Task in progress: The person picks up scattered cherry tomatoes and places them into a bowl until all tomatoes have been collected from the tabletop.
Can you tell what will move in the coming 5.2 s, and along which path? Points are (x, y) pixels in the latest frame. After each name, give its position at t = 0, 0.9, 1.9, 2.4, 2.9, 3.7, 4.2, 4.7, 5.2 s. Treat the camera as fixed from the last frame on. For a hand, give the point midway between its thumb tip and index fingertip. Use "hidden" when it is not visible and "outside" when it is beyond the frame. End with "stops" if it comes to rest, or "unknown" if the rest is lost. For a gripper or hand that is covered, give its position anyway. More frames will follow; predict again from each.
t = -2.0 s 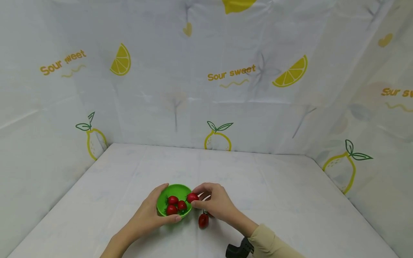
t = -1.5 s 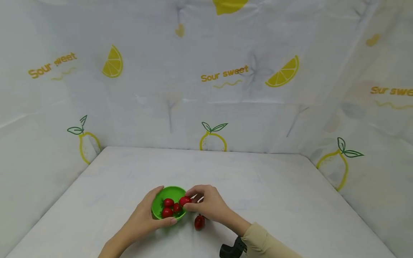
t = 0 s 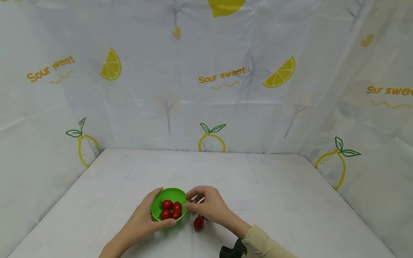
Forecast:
right hand: (189, 203) (226, 199) (228, 203) (226, 205) (226, 208) (226, 212) stops

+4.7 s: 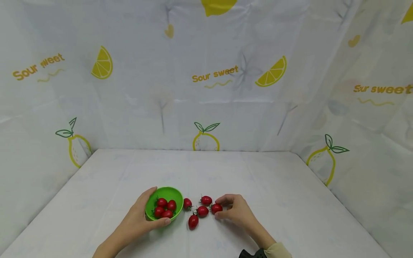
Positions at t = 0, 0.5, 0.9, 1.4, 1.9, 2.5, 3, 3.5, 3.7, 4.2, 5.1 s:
red cherry tomato: (217, 209) (217, 208) (217, 208) (217, 208) (215, 203) (193, 197) (182, 198) (180, 200) (179, 200) (179, 201) (177, 206)
right hand: (219, 211) (219, 211) (219, 210) (219, 210) (217, 205) (196, 199) (184, 200) (182, 202) (182, 202) (181, 202) (192, 199)

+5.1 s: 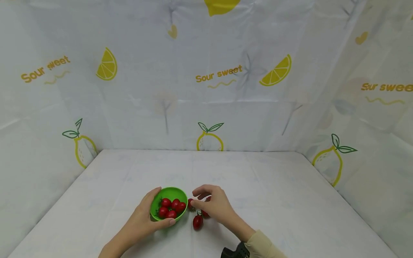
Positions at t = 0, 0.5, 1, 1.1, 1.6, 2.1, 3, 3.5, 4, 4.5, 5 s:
right hand: (196, 200) (224, 196) (222, 198) (222, 198) (217, 197) (212, 200) (211, 203) (211, 202) (210, 201) (211, 197) (210, 193)

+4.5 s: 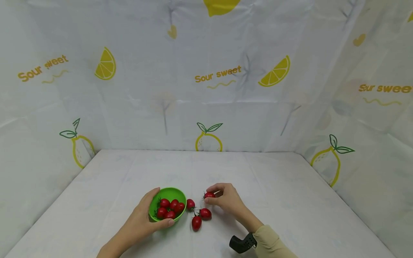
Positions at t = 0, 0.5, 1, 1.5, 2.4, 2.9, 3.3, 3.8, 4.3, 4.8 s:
red cherry tomato: (209, 196) (208, 192) (201, 192) (191, 194) (184, 194) (184, 195) (180, 196) stops
right hand: (210, 198) (209, 194) (201, 192) (192, 195) (183, 195) (183, 195) (184, 196) (202, 193) (213, 202) (211, 208)

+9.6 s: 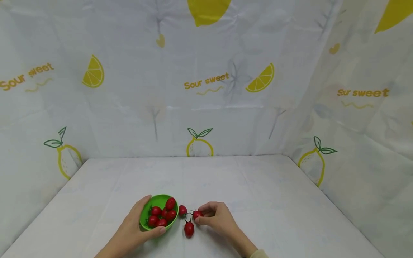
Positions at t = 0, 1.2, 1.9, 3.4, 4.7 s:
red cherry tomato: (197, 216) (199, 213) (182, 202) (159, 202) (159, 202)
right hand: (201, 217) (203, 214) (186, 204) (190, 202) (190, 230)

